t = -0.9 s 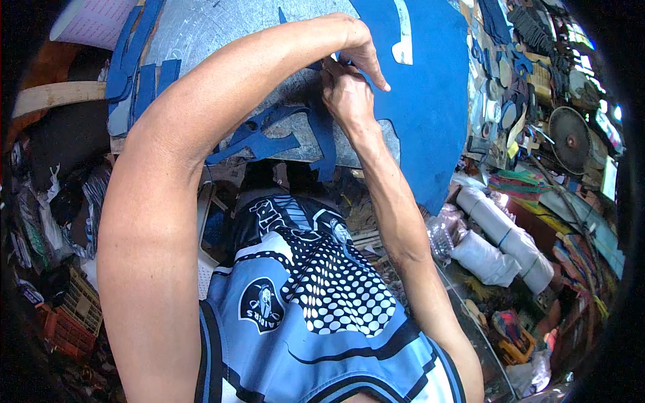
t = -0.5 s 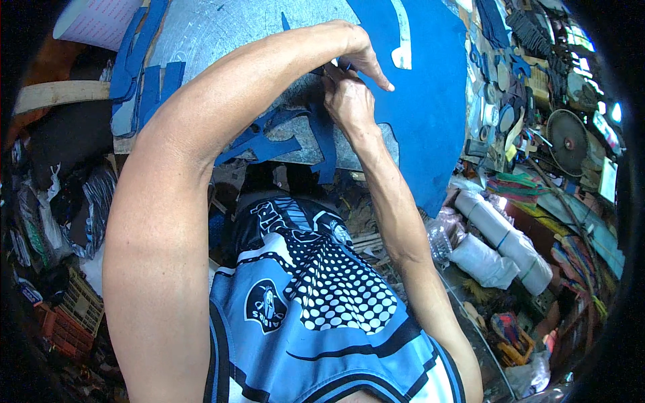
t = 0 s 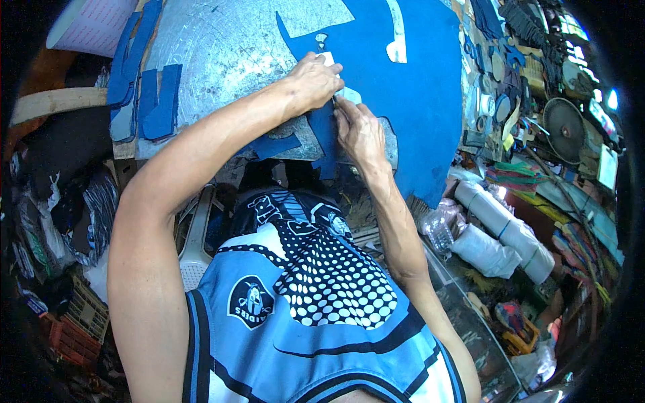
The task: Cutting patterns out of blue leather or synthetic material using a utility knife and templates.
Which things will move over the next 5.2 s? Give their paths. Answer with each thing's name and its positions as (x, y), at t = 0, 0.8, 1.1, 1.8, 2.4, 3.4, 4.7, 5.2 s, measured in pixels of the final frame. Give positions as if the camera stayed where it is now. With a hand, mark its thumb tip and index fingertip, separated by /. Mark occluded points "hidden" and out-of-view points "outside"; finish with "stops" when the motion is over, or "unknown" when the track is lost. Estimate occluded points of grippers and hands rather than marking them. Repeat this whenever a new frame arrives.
small brass-handled cutting knife: (336, 100) (313, 174) (360, 78) (324, 58) (325, 59) (341, 56) (338, 84) (345, 102)
left hand: (320, 95)/(327, 87) (327, 94)/(325, 88) (332, 105)/(329, 93) (330, 107)/(326, 86) stops
right hand: (340, 114)/(339, 99) (316, 182)/(312, 163) (364, 87)/(360, 73) (336, 59)/(324, 52) (336, 60)/(325, 53) (350, 57)/(339, 46) (345, 90)/(341, 79) (349, 107)/(347, 96)

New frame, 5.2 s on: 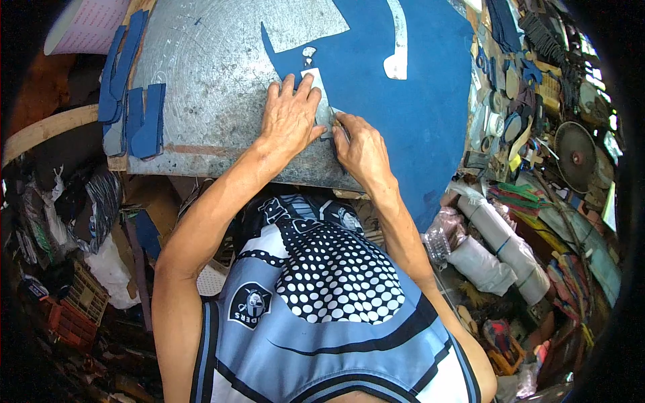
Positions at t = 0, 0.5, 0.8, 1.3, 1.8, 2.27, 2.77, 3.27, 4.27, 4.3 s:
small brass-handled cutting knife: (336, 121) (343, 116) (351, 119) (358, 128) (353, 135) (350, 147) (348, 163) (337, 135) (356, 131) (357, 131)
right hand: (340, 128)/(340, 115) (354, 124)/(348, 112) (361, 128)/(355, 115) (365, 136)/(361, 124) (357, 142)/(358, 130) (350, 153)/(356, 141) (355, 173)/(350, 157) (348, 139)/(336, 130) (365, 132)/(351, 126) (366, 132)/(352, 125)

